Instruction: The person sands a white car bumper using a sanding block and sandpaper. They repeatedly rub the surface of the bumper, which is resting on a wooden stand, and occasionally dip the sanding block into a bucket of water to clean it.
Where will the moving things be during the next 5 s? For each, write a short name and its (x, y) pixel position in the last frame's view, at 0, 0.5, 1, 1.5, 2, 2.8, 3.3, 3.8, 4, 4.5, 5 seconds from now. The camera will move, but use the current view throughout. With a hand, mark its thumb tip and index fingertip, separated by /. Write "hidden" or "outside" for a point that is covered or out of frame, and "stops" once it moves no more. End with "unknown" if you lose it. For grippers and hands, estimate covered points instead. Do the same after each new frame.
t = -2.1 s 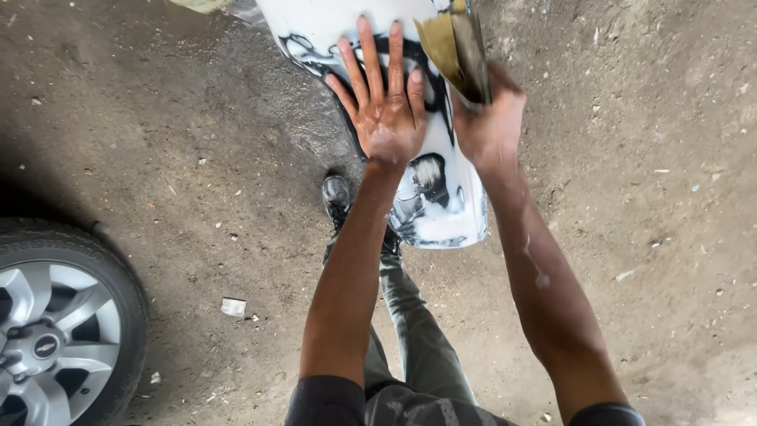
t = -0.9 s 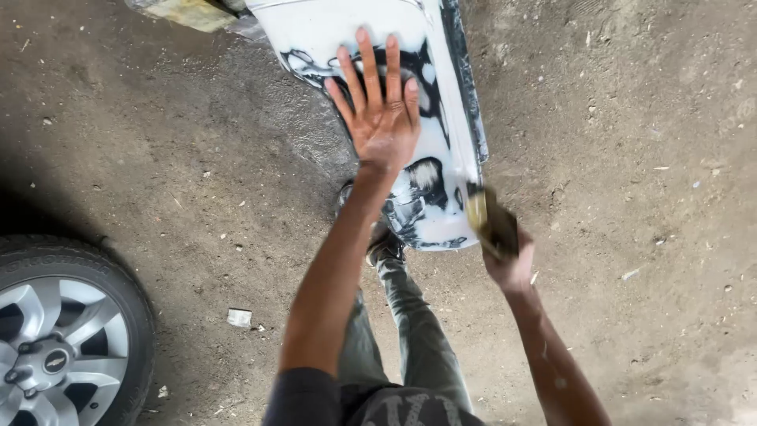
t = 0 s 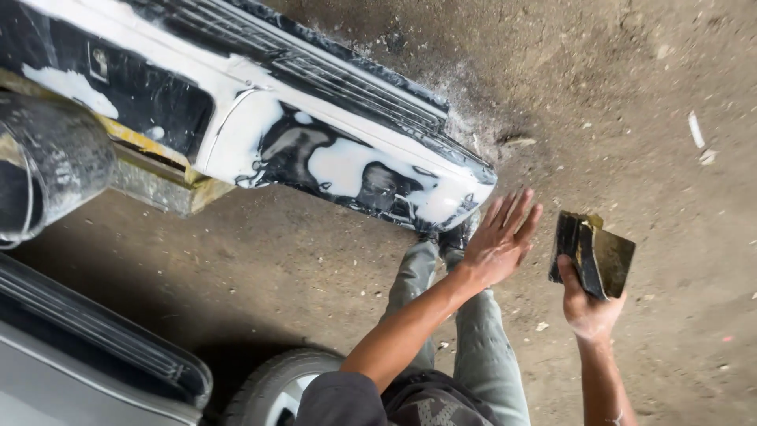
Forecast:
sanding block with folded sandpaper: (590, 254) (579, 258) (580, 248) (575, 249) (531, 266) (545, 249) (590, 211) (594, 162) (592, 154) (598, 194) (390, 132)
left hand: (530, 242)/(536, 203) (367, 152)/(358, 135) (484, 203)/(475, 176) (431, 158)/(418, 140) (315, 82)/(301, 69) (520, 167)/(523, 143) (515, 114)/(503, 78) (530, 105)/(513, 86) (515, 108)/(500, 84) (520, 143)/(492, 104) outside
right hand: (564, 261)/(583, 246) (557, 262)/(567, 253) (554, 251)/(565, 247) (547, 248)/(565, 240) (509, 259)/(528, 256) (530, 245)/(532, 242) (588, 209)/(581, 203) (577, 165)/(562, 172) (576, 161)/(567, 170) (572, 199)/(580, 191) (382, 139)/(382, 122)

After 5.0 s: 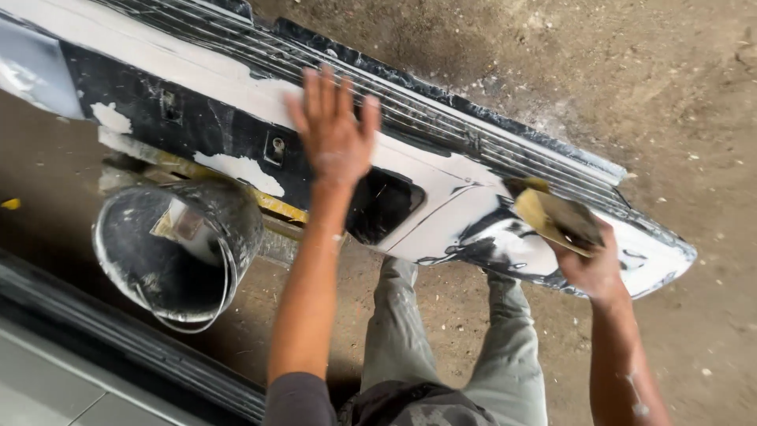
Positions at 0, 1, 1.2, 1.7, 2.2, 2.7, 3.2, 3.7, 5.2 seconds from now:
sanding block with folded sandpaper: (556, 219) (473, 202) (360, 156) (289, 111) (302, 90) (305, 111) (292, 114) (287, 83) (291, 80)
left hand: (371, 99)/(341, 74) (219, 91)/(220, 92) (223, 99)/(227, 90) (240, 89)/(236, 79) (244, 82)/(259, 71) (248, 87)/(266, 72) (261, 87)/(296, 76) (266, 87)/(305, 72) (262, 88)/(309, 76)
right hand: (547, 225)/(546, 209) (483, 202)/(472, 181) (394, 164)/(367, 125) (321, 120)/(298, 88) (341, 116)/(328, 100) (333, 117)/(306, 95) (319, 120)/(295, 102) (326, 102)/(314, 89) (317, 86)/(298, 69)

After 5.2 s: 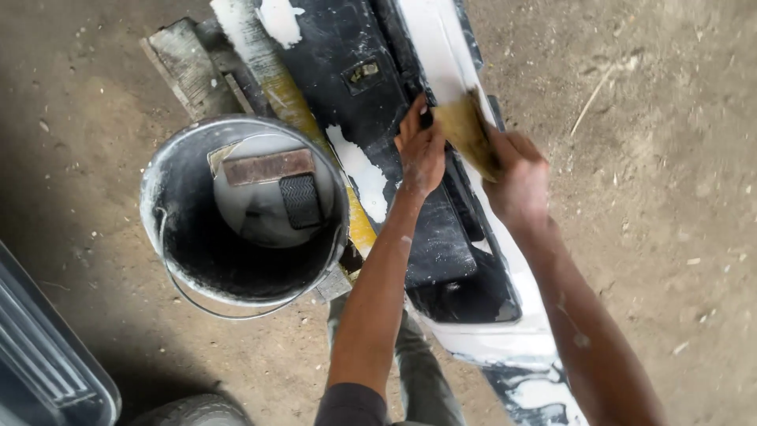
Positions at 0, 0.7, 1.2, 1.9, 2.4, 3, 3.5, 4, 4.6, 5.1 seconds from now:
sanding block with folded sandpaper: (468, 133) (532, 290) (551, 306) (532, 252) (541, 260) (510, 181) (500, 161) (494, 161) (464, 69) (455, 79)
left hand: (442, 121)/(455, 128) (446, 115)/(457, 119) (449, 127)/(458, 131) (439, 151)/(442, 140) (431, 147)/(434, 133) (430, 153)/(432, 139) (426, 144)/(442, 145) (421, 136)/(441, 153) (417, 140)/(436, 162) (419, 142)/(438, 162)
right hand: (493, 156)/(488, 132) (537, 288)/(533, 281) (546, 303)/(549, 286) (532, 260)/(523, 252) (537, 275)/(535, 269) (500, 206)/(503, 202) (482, 182)/(490, 177) (480, 173)/(481, 165) (449, 99)/(456, 98) (446, 100)/(455, 88)

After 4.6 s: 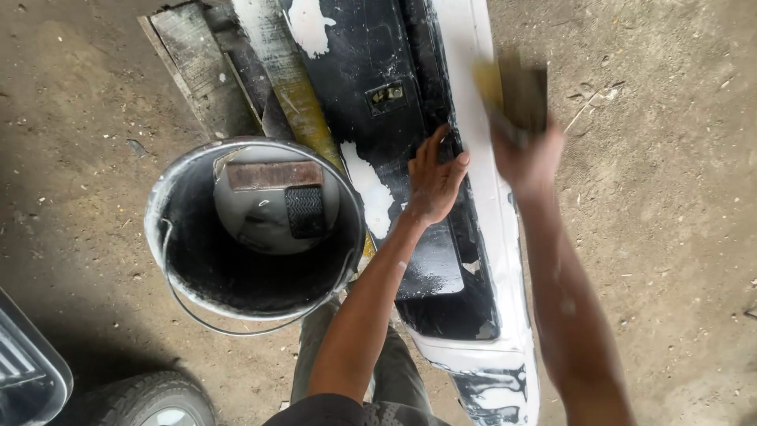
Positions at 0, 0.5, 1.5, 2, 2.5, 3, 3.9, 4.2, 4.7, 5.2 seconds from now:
sanding block with folded sandpaper: (513, 95) (508, 106) (559, 312) (652, 391) (364, 238) (336, 207) (523, 262) (526, 159) (493, 137) (461, 54)
left hand: (463, 162)/(469, 177) (464, 164)/(470, 176) (505, 141)/(480, 103) (560, 324)/(559, 286) (304, 179)/(299, 180) (308, 192)/(298, 194) (473, 208)/(465, 230) outside outside outside
right hand: (496, 122)/(502, 122) (496, 126)/(506, 114) (571, 325)/(574, 312) (625, 382)/(648, 379) (357, 257)/(359, 242) (321, 222)/(337, 237) (504, 261)/(509, 254) (524, 171)/(529, 156) (499, 152)/(511, 111) (471, 72)/(480, 23)

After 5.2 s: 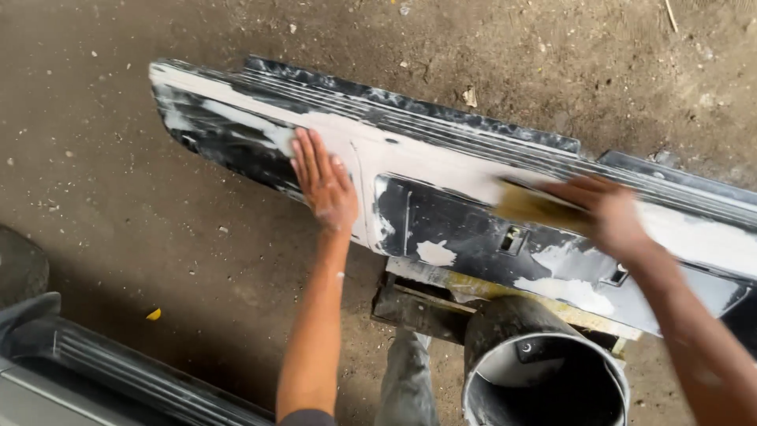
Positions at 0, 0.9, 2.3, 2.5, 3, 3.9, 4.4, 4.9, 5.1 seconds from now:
sanding block with folded sandpaper: (542, 206) (425, 168) (582, 239) (588, 307) (577, 394) outside outside outside outside
left hand: (333, 153)/(310, 127) (326, 158)/(308, 131) (340, 159)/(320, 132) (346, 159)/(326, 131) (359, 146)/(332, 117) outside outside outside outside
right hand: (559, 208)/(540, 181) (460, 178)/(443, 152) (597, 264)/(609, 241) (583, 332)/(594, 316) (550, 403)/(561, 384) outside outside outside outside

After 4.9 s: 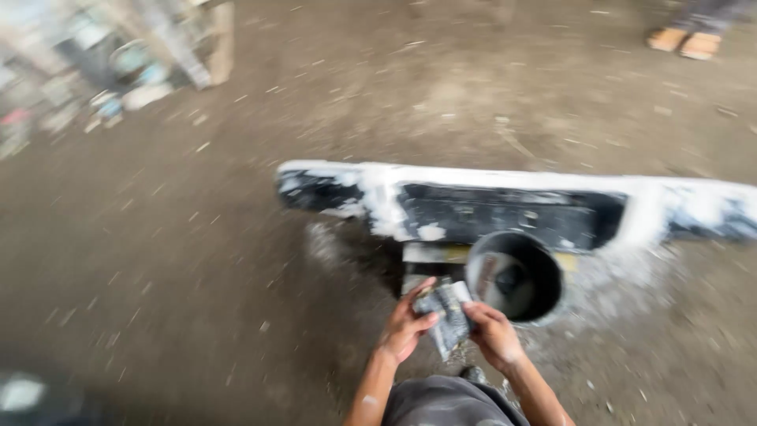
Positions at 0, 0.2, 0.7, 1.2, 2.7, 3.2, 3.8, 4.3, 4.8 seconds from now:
sanding block with folded sandpaper: (447, 315) (458, 320) (457, 314) (455, 308) (459, 294) (460, 292) (460, 293) (458, 296) (455, 303)
left hand: (440, 319)/(437, 284) (447, 321)/(442, 295) (446, 321)/(435, 297) (435, 306)/(442, 304) (451, 285)/(440, 274) (459, 284)/(429, 261) (461, 289)/(420, 264) (460, 291)/(415, 264) (453, 304)/(402, 268)
right hand: (472, 306)/(464, 305) (480, 309)/(474, 308) (492, 305)/(485, 304) (505, 305)/(501, 305) (491, 290)/(496, 280) (477, 291)/(489, 283) (470, 292)/(484, 284) (465, 296)/(487, 284) (466, 308)/(487, 292)

